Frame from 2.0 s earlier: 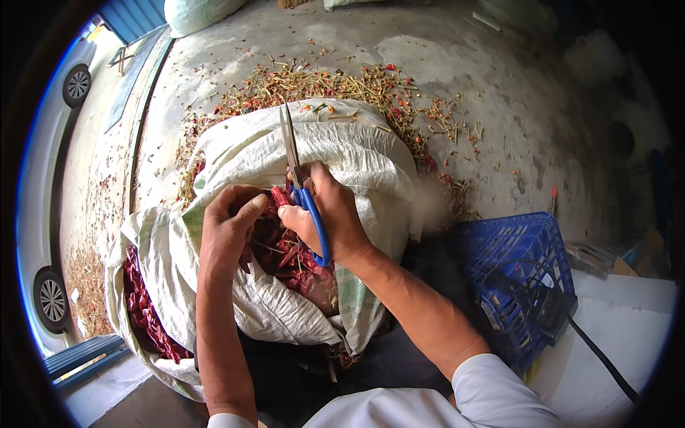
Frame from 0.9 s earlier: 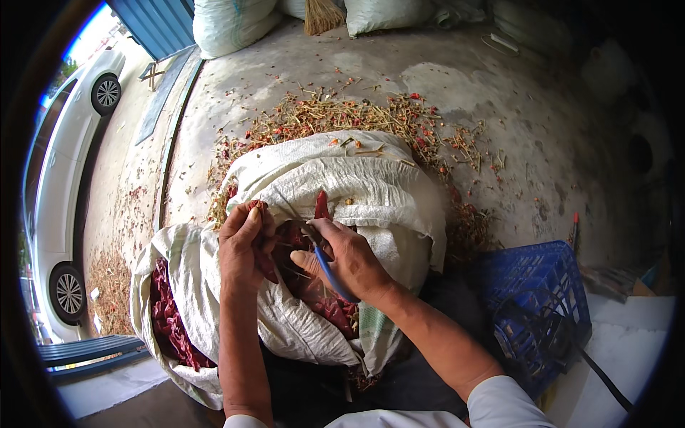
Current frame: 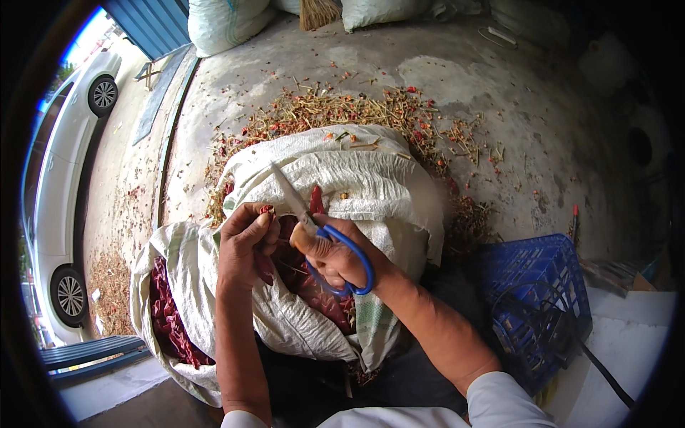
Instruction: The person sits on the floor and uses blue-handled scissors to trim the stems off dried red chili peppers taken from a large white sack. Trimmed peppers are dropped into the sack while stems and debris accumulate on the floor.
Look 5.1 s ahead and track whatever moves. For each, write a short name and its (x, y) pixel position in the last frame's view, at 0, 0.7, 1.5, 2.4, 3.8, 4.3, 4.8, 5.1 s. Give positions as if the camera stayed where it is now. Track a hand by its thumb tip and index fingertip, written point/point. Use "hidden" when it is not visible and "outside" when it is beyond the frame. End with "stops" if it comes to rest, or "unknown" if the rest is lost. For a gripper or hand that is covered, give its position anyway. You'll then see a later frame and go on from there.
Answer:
blue-handled scissors: (318, 229) (310, 231) (307, 242) (305, 231) (317, 265) (351, 292) (299, 316) (294, 326)
small bunch of dried red chilies: (264, 242) (267, 244) (266, 243) (267, 243) (287, 309) (320, 340) (292, 365) (300, 364)
left hand: (265, 214)/(268, 214) (264, 215)/(269, 212) (260, 211)/(267, 214) (263, 212)/(272, 209) (276, 285)/(271, 283) (326, 334)/(318, 330) (293, 347)/(279, 313) (307, 338)/(300, 328)
right hand: (298, 234)/(304, 247) (296, 255)/(319, 220) (282, 250)/(308, 246) (294, 253)/(319, 227) (296, 278)/(313, 270) (328, 307)/(324, 290) (294, 335)/(288, 315) (291, 334)/(283, 316)

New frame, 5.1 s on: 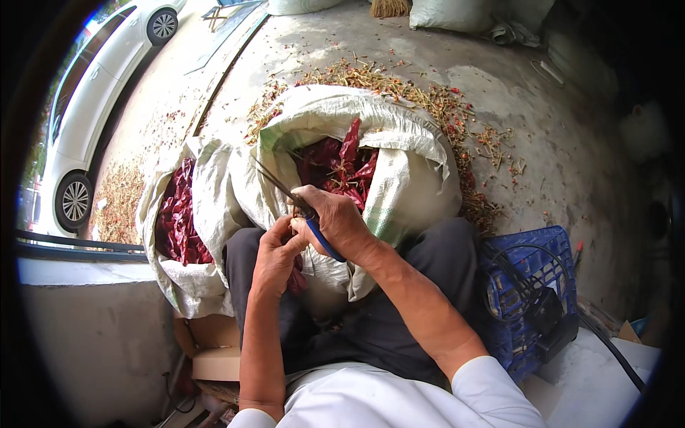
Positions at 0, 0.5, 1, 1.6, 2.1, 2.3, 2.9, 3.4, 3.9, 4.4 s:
blue-handled scissors: (305, 212) (312, 206) (299, 227) (302, 233) (293, 205) (301, 201) (284, 203) stops
small bunch of dried red chilies: (295, 257) (266, 247) (260, 251) (262, 254) (273, 216) (277, 211) (258, 224) (266, 225) stops
left hand: (311, 234)/(307, 225) (260, 212)/(262, 204) (245, 218)/(248, 210) (249, 219)/(252, 213) (255, 180)/(256, 176) (257, 176)/(258, 173) (242, 195)/(243, 193) (248, 194)/(251, 191) (246, 197)/(247, 190) (252, 193)/(250, 188)
right hand: (299, 221)/(299, 197) (297, 217)/(307, 189) (293, 240)/(302, 220) (299, 243)/(309, 226) (300, 206)/(307, 202) (304, 203)/(311, 198) (277, 201)/(278, 214) (268, 226)/(297, 192) (272, 236)/(291, 193) (270, 232)/(296, 199)

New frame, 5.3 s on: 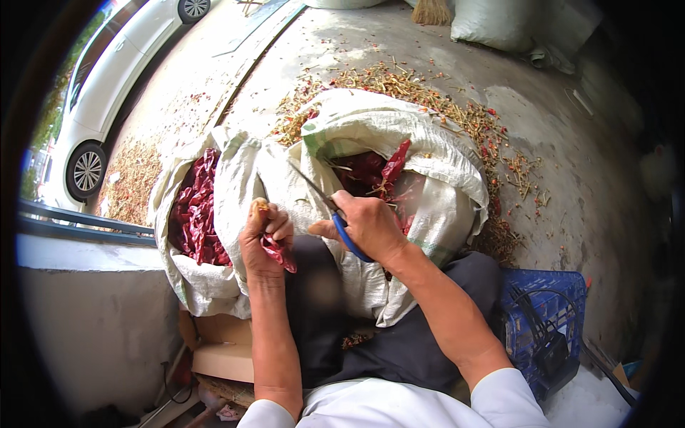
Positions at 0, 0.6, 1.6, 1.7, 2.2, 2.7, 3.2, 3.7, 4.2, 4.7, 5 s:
blue-handled scissors: (334, 211) (389, 174) (400, 166) (393, 167) (383, 170) (366, 186) (358, 208) (410, 158) (362, 198) (358, 204) (354, 207)
handful of dried red chilies: hidden hidden (333, 185) (319, 182) (357, 191) (310, 179) (314, 182) (321, 192) (317, 186) (315, 189) (313, 190)
left hand: (251, 207)/(260, 201) (317, 198)/(314, 191) (339, 190)/(339, 180) (329, 188)/(328, 180) (349, 221)/(351, 183) (321, 177)/(318, 172) (325, 181)/(325, 171) (323, 194)/(325, 183) (322, 183)/(328, 177) (317, 188)/(323, 185) (315, 191)/(319, 188)
right hand: (314, 227)/(346, 210) (367, 173)/(375, 181) (381, 156)/(392, 177) (371, 164)/(385, 179) (363, 190)/(368, 172) (362, 201)/(377, 184) (351, 214)/(362, 209) (387, 161)/(390, 169) (361, 209)/(375, 194) (360, 213)/(369, 200) (356, 215)/(366, 201)

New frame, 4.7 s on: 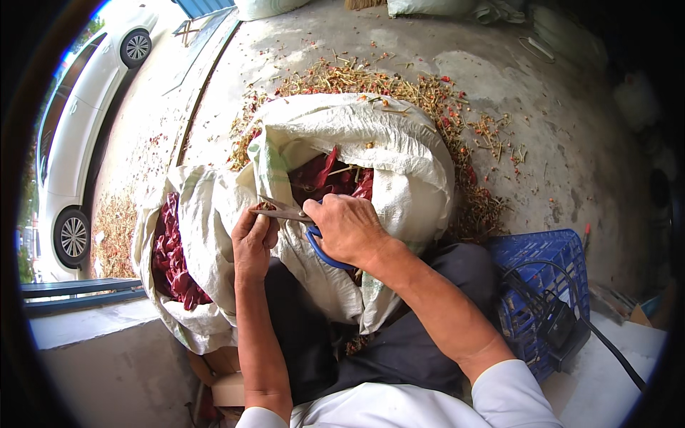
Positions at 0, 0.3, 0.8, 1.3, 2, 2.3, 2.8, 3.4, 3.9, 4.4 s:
blue-handled scissors: (307, 219) (305, 222) (307, 224) (302, 225) (352, 152) (362, 140) (316, 189) (323, 176) (306, 216) (309, 217)
handful of dried red chilies: (263, 214) (263, 216) (266, 219) (263, 218) (293, 176) (305, 187) (285, 204) (289, 210) (261, 218) (257, 213)
left hand: (265, 213)/(270, 208) (265, 215)/(269, 211) (268, 220)/(271, 215) (264, 217)/(268, 215) (305, 177)/(297, 165) (314, 189)/(309, 180) (278, 206)/(271, 193) (297, 216)/(296, 205) (264, 204)/(267, 208) (259, 210)/(262, 204)
right hand: (312, 228)/(318, 212) (309, 229)/(316, 213) (316, 227)/(318, 219) (313, 224)/(316, 222) (332, 154)/(354, 163) (340, 139)/(359, 152) (301, 210)/(318, 196) (304, 201)/(312, 189) (299, 230)/(312, 210) (287, 219)/(294, 226)

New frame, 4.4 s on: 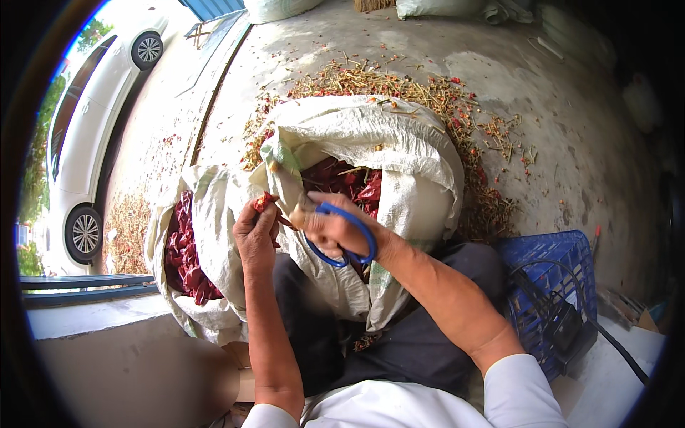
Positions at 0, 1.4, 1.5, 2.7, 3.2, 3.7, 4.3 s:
blue-handled scissors: (318, 214) (378, 143) (383, 141) (352, 161) (317, 201) (314, 212) (350, 149)
handful of dried red chilies: (269, 211) hidden hidden (317, 193) (268, 202) (272, 203) (283, 210)
left hand: (271, 207)/(274, 202) (322, 211)/(326, 196) (321, 204)/(320, 191) (312, 184)/(321, 185) (271, 187)/(273, 182) (278, 191)/(277, 186) (285, 194)/(286, 188)
right hand: (297, 216)/(304, 222) (357, 127)/(357, 148) (362, 125)/(362, 147) (334, 171)/(341, 161) (313, 211)/(328, 196) (300, 226)/(314, 225) (340, 150)/(335, 167)

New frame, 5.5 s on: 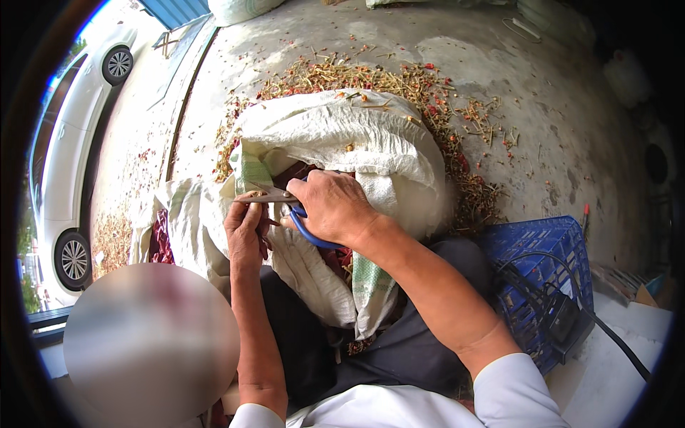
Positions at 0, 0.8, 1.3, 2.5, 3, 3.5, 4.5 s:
blue-handled scissors: (294, 202) (288, 203) (330, 140) (329, 167) (314, 190) (315, 194) (358, 149)
handful of dried red chilies: (261, 219) (266, 224) hidden (263, 175) (269, 189) (269, 185) (255, 180)
left hand: (255, 201)/(261, 195) (257, 200)/(265, 201) (296, 197)/(301, 184) (257, 156)/(265, 152) (279, 166)/(278, 156) (277, 160)/(281, 163) (247, 160)/(252, 142)
right hand: (292, 215)/(304, 193) (290, 203)/(304, 197) (302, 141)/(335, 151) (325, 176)/(340, 164) (307, 195)/(327, 189) (290, 202)/(308, 201) (372, 120)/(347, 136)

